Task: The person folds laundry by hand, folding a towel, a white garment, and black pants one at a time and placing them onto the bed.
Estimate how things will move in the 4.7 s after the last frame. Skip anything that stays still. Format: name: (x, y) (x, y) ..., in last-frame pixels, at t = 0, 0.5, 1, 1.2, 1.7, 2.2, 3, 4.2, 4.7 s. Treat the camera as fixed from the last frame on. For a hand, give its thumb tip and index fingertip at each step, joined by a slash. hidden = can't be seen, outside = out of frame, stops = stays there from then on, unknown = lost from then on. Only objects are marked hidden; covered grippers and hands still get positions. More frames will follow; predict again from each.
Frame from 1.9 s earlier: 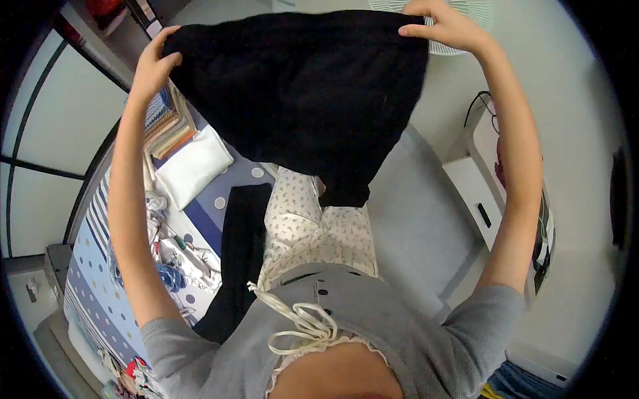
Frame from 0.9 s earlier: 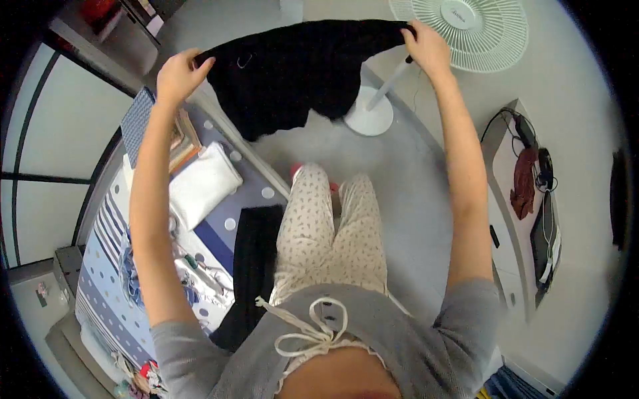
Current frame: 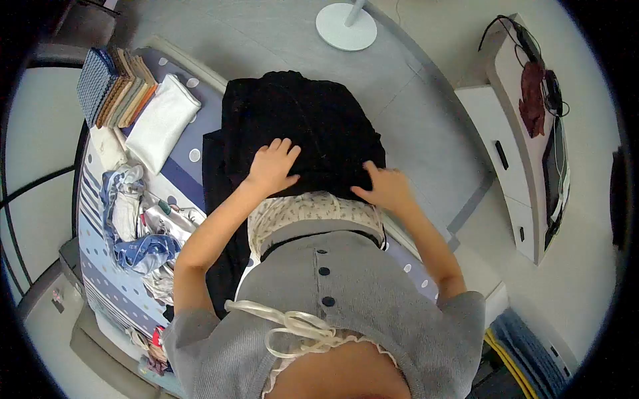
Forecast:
black pants: (305, 130) (304, 133) (306, 131) (306, 129) (285, 129) (277, 176) (224, 63) (236, 51) (246, 57)
left hand: (296, 171)/(293, 154) (288, 197)/(290, 193) (299, 188)/(301, 173) (300, 185)/(304, 173) (301, 192)/(295, 189) (306, 233)/(297, 231) (140, 99)/(126, 95) (225, 29)/(202, 22) (242, 104)/(221, 49)
right hand: (364, 186)/(369, 172) (341, 193)/(338, 187) (364, 195)/(354, 176) (375, 186)/(370, 173) (350, 99)/(344, 86) (248, 200)/(245, 192) outside (270, 14)/outside (240, 10)/(268, 4)

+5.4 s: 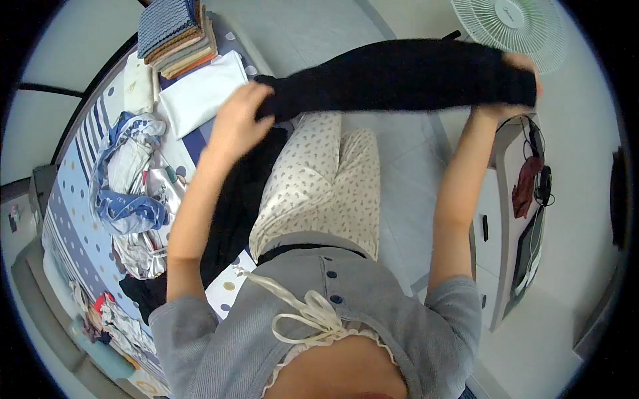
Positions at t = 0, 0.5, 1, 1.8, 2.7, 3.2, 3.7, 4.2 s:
black pants: (389, 78) (382, 205) (385, 220) (321, 184) (329, 175) (329, 173) (352, 30) (314, 158)
left hand: (270, 119)/(271, 98) (320, 235)/(335, 223) (362, 211)/(370, 189) (359, 214)/(364, 200) (296, 142)/(282, 143) (299, 149)/(286, 138) (315, 38)/(310, 11) (287, 205)/(294, 196)
right hand: (517, 74)/(508, 62) (487, 272)/(476, 258) (488, 285)/(478, 264) (272, 128)/(288, 133) (308, 134)/(311, 116) (328, 136)/(330, 120) (398, 43)/(387, 12) (349, 200)/(336, 186)

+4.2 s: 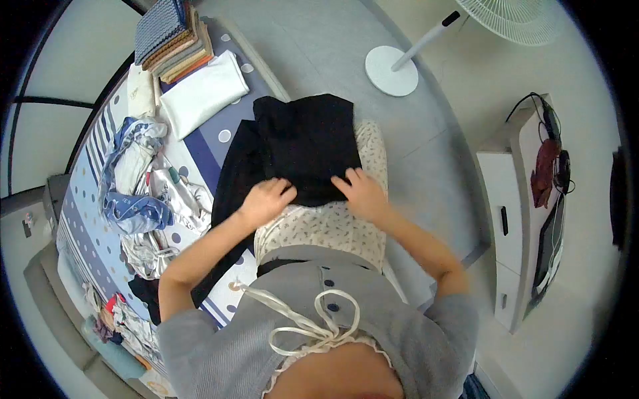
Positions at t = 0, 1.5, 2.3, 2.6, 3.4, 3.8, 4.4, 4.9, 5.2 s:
black pants: (310, 148) (306, 189) (298, 184) (300, 183) (197, 93) (198, 96) (201, 88) (201, 81) (205, 81)
left hand: (284, 199)/(290, 188) (311, 199)/(329, 191) (265, 174)/(242, 166) (262, 173)/(249, 177) (167, 108)/(160, 108) (160, 113)/(162, 110) (162, 115)/(160, 113) (164, 118)/(161, 109) (170, 111)/(174, 107)
right hand: (351, 192)/(335, 176) (347, 185)/(328, 168) (321, 155)/(335, 145) (326, 163)/(336, 166) (216, 71)/(228, 63) (224, 70)/(229, 53) (172, 112)/(165, 116) (173, 104)/(167, 106) (171, 106)/(164, 107)

